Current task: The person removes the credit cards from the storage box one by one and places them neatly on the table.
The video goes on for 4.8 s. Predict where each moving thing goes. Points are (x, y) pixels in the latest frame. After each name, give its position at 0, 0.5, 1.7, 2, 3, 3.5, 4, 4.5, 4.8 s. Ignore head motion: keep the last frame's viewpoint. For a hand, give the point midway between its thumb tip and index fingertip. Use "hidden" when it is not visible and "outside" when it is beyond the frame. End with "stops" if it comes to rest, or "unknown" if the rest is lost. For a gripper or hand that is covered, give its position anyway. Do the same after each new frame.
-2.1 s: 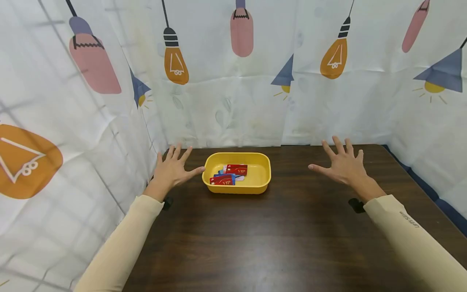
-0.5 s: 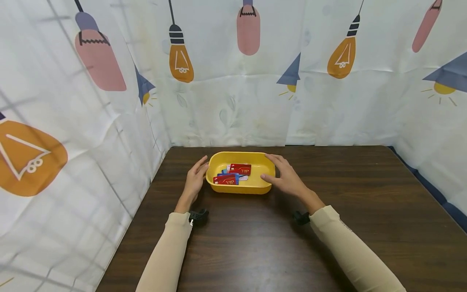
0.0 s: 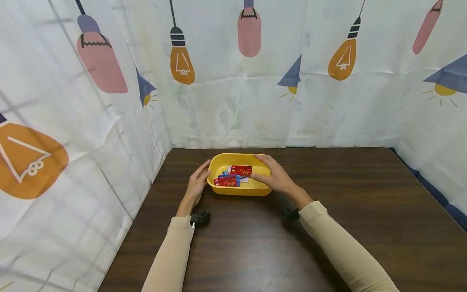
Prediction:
red VIP card: (225, 182) (225, 182) (225, 182) (225, 182) (226, 182) (227, 181) (227, 177) (228, 171) (230, 162)
right hand: (245, 166) (235, 164) (223, 176) (224, 179) (226, 183) (226, 182) (227, 176) (228, 171) (230, 161)

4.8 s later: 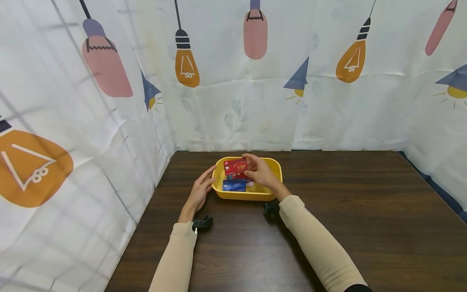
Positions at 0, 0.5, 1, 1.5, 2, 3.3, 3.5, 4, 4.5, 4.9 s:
red VIP card: (236, 166) (243, 159) (256, 160) (269, 158) (280, 157) (300, 166) (300, 167) (301, 171) (300, 171) (299, 168)
right hand: (235, 165) (244, 158) (258, 159) (271, 157) (283, 156) (303, 164) (303, 166) (303, 170) (302, 170) (301, 167)

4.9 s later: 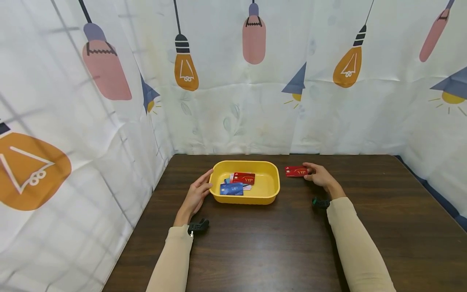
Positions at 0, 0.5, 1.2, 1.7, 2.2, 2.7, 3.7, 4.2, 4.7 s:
red VIP card: (297, 171) (295, 168) (293, 165) stops
right hand: (299, 170) (298, 167) (296, 165) (295, 164) (295, 164) (295, 163) (295, 161) (300, 159) (299, 161)

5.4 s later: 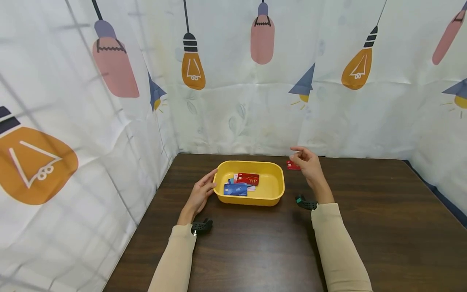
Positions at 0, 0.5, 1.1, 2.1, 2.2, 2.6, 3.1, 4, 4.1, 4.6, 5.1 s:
right hand: (284, 153) (258, 161) (240, 172) (235, 176) (234, 178) (234, 185) (236, 189) (237, 191) (236, 191) (238, 190) (238, 185)

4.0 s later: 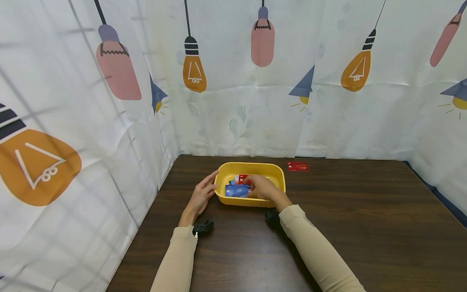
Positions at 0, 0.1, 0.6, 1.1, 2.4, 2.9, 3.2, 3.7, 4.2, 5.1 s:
blue VIP card: (236, 191) (237, 191) (238, 189) (238, 188) (240, 183) (241, 170) (245, 168) (258, 166) (276, 161) (295, 160)
right hand: (238, 192) (237, 192) (239, 192) (239, 186) (238, 181) (241, 168) (245, 167) (260, 164) (277, 159) (299, 158)

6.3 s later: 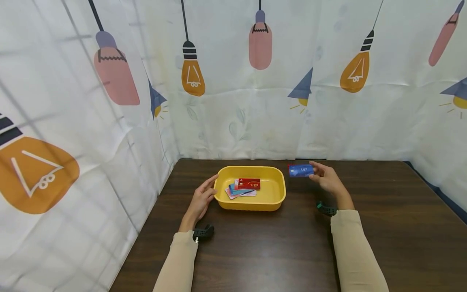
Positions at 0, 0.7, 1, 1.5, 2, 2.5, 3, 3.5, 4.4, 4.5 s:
right hand: (305, 170) (304, 175) (305, 176) stops

